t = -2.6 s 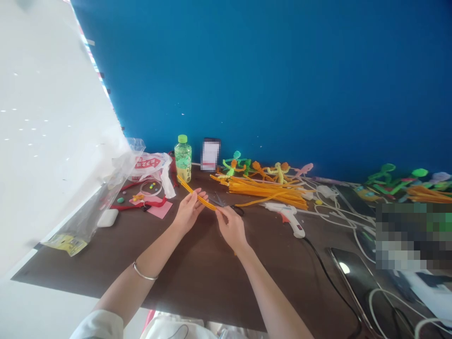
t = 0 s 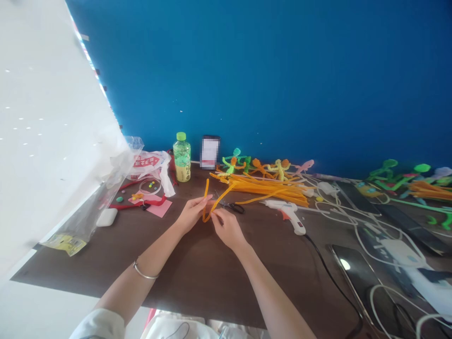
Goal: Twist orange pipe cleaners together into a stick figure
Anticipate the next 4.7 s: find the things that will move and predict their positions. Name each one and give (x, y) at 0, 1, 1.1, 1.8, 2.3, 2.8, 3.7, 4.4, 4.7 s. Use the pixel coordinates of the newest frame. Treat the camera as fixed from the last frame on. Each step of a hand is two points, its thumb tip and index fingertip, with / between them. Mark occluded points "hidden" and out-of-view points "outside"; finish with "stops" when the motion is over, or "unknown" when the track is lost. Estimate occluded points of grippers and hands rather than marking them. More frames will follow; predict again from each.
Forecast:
orange pipe cleaner pair: (208, 213) (204, 202) (201, 201) (194, 203) (194, 205) (201, 206) (210, 203) (214, 204) (214, 199)
left hand: (207, 199)/(212, 196) (205, 196)/(207, 201) (202, 194)/(203, 199) (192, 192)/(194, 197) (188, 191)/(192, 196) (189, 189)/(188, 193) (183, 189)/(168, 182) (206, 204)/(202, 210) (202, 200)/(199, 208)
right hand: (214, 214)/(211, 218) (212, 217)/(210, 223) (211, 216)/(208, 221) (204, 220)/(202, 227) (205, 219)/(206, 225) (211, 215)/(211, 218) (223, 209)/(221, 212) (231, 204)/(230, 202) (240, 199)/(242, 194)

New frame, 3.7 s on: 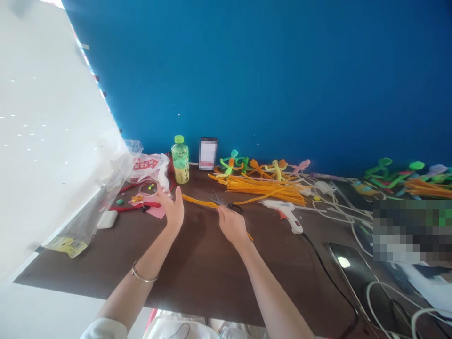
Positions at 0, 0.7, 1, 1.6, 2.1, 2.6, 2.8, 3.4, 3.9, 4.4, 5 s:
left hand: (182, 190)/(167, 184) (204, 205)/(201, 211) (201, 201)/(198, 209) (203, 203)/(203, 206) (201, 198)/(201, 207) (209, 211)/(216, 203) (209, 211)/(213, 208) (208, 210)/(213, 209) stops
right hand: (221, 210)/(219, 213) (229, 205)/(228, 203) (237, 200)/(239, 195) (241, 199)/(242, 196) (232, 203)/(229, 193) (226, 201)/(226, 202) (226, 201)/(226, 201) (218, 211)/(214, 206) (219, 211)/(215, 209) stops

